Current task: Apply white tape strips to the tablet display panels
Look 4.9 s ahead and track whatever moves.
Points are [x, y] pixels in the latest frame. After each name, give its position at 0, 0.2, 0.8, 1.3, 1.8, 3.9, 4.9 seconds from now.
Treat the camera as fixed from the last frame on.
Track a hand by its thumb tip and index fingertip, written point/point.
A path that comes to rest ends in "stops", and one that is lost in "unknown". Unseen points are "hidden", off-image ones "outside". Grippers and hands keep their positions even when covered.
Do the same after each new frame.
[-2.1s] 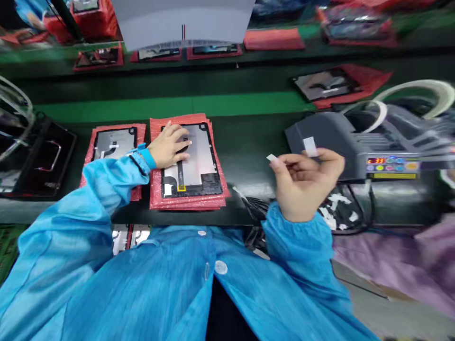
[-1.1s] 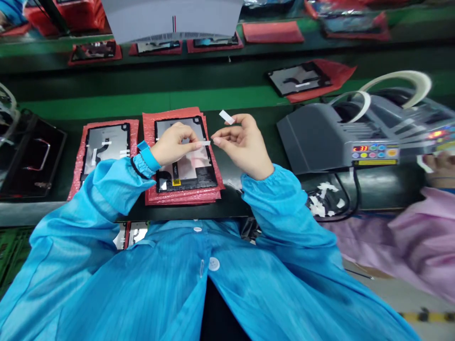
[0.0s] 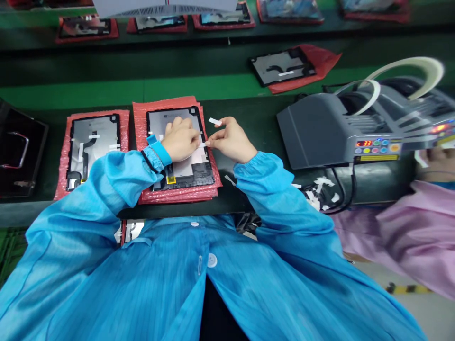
display panel on red bubble wrap: [282, 66] [282, 66] [282, 66] [282, 66] [282, 66] hidden [177, 143]
white tape strip: [215, 121] [213, 122] [204, 134] [201, 137] [200, 143] [204, 151] hidden
left hand: [200, 141]/[196, 147] [200, 143]/[196, 147] [201, 128]/[194, 133] [197, 134]/[191, 141] [197, 140]/[192, 143] [167, 136]/[163, 139] [154, 130]/[143, 124]
right hand: [200, 144]/[212, 126] [199, 146]/[212, 127] [197, 141]/[206, 138] [198, 136]/[207, 138] [195, 142]/[207, 144] unknown

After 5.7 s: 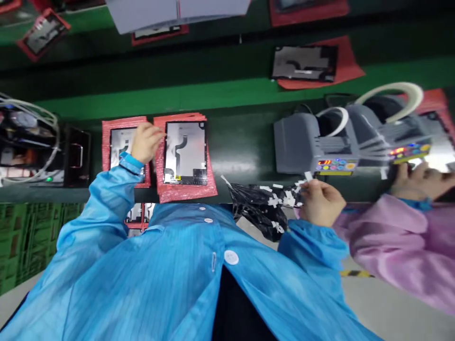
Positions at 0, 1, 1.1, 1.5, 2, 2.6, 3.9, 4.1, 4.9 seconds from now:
white tape strip: [308, 176] [184, 135] [185, 135] [182, 141] stops
white tape strip: hidden hidden hidden hidden [319, 177] [321, 176] [207, 158] stops
white tape strip: hidden hidden hidden hidden hidden [339, 180] [218, 144] [219, 143] [216, 146]
left hand: [163, 138]/[166, 138] [181, 154]/[189, 144] [181, 153]/[189, 142] [182, 151]/[186, 143] [189, 147]/[191, 134] [196, 150]/[197, 141] [204, 157]/[201, 161] [201, 155]/[200, 158] [200, 155]/[198, 159]
right hand: [309, 179]/[305, 183] [191, 139]/[190, 143] [191, 140]/[190, 143] [241, 147]/[241, 147] [324, 172]/[319, 181] [327, 172]/[328, 184] [207, 155]/[221, 147] [208, 154]/[221, 146] [208, 157]/[217, 148]

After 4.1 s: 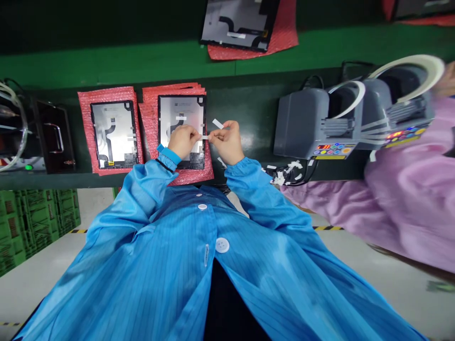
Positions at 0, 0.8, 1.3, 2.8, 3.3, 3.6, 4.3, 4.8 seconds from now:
display panel on red bubble wrap: [181, 132] [181, 132] [181, 132] [179, 136] [176, 142] [177, 144] [181, 149] [181, 149]
display panel on red bubble wrap: [239, 21] [239, 21] [239, 21] [239, 21] [239, 21] [239, 21] [239, 21] [137, 41]
white tape strip: [218, 123] [213, 126] [204, 133] hidden hidden hidden hidden hidden
left hand: [198, 137]/[197, 140] [196, 137]/[194, 141] [199, 126]/[195, 130] [147, 134]/[146, 137] [149, 134]/[149, 140] [157, 139]/[154, 139] [97, 135]/[97, 134] [139, 109]/[135, 106]
right hand: [205, 135]/[220, 127] [205, 138]/[214, 128] [204, 140]/[208, 134] [191, 133]/[200, 130] [198, 127]/[198, 128] [197, 129]/[200, 124] [141, 92]/[138, 92] [148, 38]/[162, 29]

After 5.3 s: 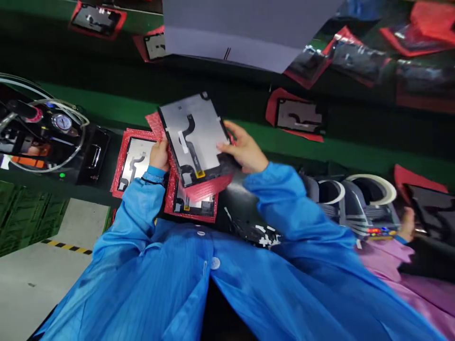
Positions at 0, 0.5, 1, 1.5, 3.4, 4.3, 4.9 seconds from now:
display panel on red bubble wrap: [195, 138] [202, 178] [199, 180] [199, 180] [199, 180] [199, 180] hidden
display panel on red bubble wrap: [301, 117] [301, 117] [301, 117] [301, 117] hidden [214, 177] [198, 182]
left hand: [169, 131]/[173, 140] [177, 160]/[174, 163] [174, 154]/[173, 156] [185, 159]/[184, 157] [193, 166]/[197, 164] [203, 189]/[199, 177] [172, 186]/[171, 191]
right hand: [213, 147]/[217, 129] [213, 186]/[215, 173] [224, 207]/[224, 200] [308, 236]/[306, 240] unknown

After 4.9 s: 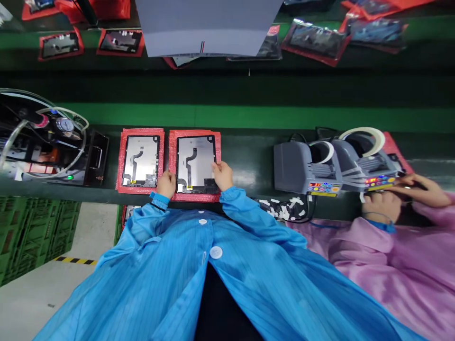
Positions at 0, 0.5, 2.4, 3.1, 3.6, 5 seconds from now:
white tape strip: hidden [315, 199] hidden hidden [198, 151] [198, 151]
white tape strip: hidden hidden [303, 203] [313, 198] [294, 193] [215, 168]
white tape strip: hidden hidden hidden [329, 201] [325, 195] [228, 156]
left hand: [173, 174]/[173, 178] [175, 166]/[170, 170] [201, 160]/[205, 153] [216, 169]/[219, 164] [245, 176]/[242, 173] [211, 166]/[207, 170]
right hand: [212, 163]/[211, 166] [316, 198]/[308, 203] [317, 199]/[307, 207] [320, 197]/[322, 201] [299, 192]/[319, 198] [217, 167]/[227, 159]

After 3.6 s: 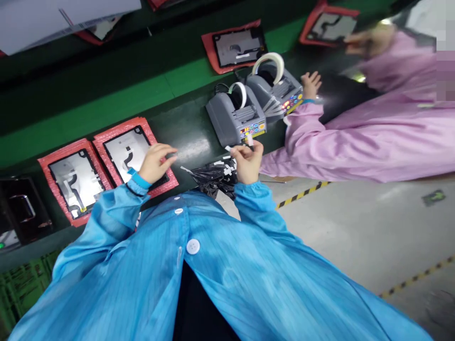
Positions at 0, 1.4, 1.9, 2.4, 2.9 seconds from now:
white tape strip: [228, 149] [158, 158] stops
white tape strip: [250, 139] [164, 141] [166, 141] [156, 151] [157, 153]
left hand: [178, 156]/[178, 153] [155, 158]/[153, 163] [150, 156]/[148, 156] [149, 154]/[149, 157] [151, 155]/[152, 159]
right hand: [231, 146]/[248, 144] [160, 156]/[165, 143] [160, 156]/[167, 145] [155, 155]/[159, 151] [160, 152]/[160, 154]

